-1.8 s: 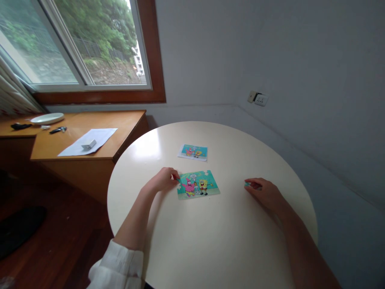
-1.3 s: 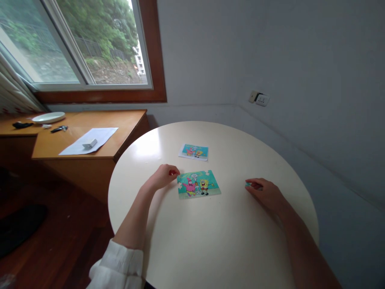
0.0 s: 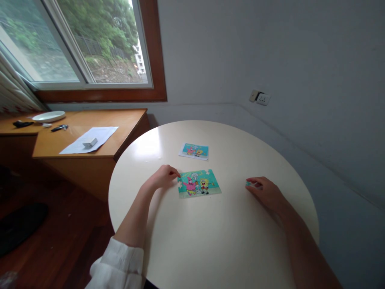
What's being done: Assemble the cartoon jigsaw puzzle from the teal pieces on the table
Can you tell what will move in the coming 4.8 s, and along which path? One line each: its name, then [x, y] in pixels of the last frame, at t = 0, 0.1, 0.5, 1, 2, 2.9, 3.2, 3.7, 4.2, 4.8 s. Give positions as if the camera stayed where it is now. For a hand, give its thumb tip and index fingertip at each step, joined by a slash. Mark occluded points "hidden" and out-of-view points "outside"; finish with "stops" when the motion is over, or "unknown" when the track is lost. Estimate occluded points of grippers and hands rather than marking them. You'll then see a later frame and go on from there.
partly assembled cartoon jigsaw puzzle: [199, 183] [199, 183] [199, 183] [199, 183] [198, 182] [198, 197] stops
teal puzzle piece: [180, 176] [180, 176] [177, 186] stops
teal puzzle piece: [248, 184] [248, 184] [247, 183] [244, 183] [244, 180] [209, 182] [209, 183] stops
left hand: [173, 177]/[179, 180] [173, 177]/[179, 180] [173, 170]/[177, 173] [169, 165]/[173, 167] [200, 197]/[201, 182] [199, 216]/[202, 198] [198, 216]/[202, 198] unknown
right hand: [248, 185]/[246, 181] [247, 185]/[246, 182] [247, 185]/[246, 182] [256, 180]/[250, 178] [242, 182]/[241, 180] [207, 181]/[206, 181] [209, 182]/[207, 183] [217, 178]/[209, 179] [218, 181]/[208, 180] [216, 184]/[206, 185]

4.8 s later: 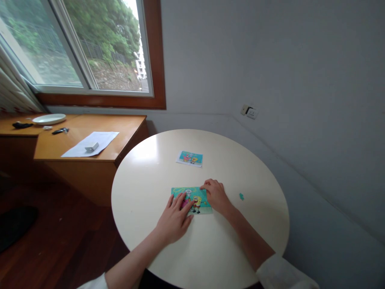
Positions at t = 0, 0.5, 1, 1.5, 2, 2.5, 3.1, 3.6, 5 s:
teal puzzle piece: [241, 196] [241, 196] [241, 195] [241, 196] [240, 195] [230, 191] [191, 197] [186, 199] [172, 201]
left hand: [191, 217]/[195, 201] [181, 203]/[183, 193] [176, 199]/[177, 192] [168, 196]/[171, 192] [165, 193]/[167, 190] [166, 193]/[167, 190] [177, 198]/[178, 191] [184, 205]/[187, 197] [171, 202]/[173, 199]
right hand: [208, 189]/[200, 189] [236, 192]/[232, 187] [242, 197]/[236, 194] [242, 198]/[239, 195] [241, 198]/[239, 195] [230, 192]/[230, 188] [190, 195]/[191, 191] [186, 200]/[187, 195] [187, 199]/[186, 197]

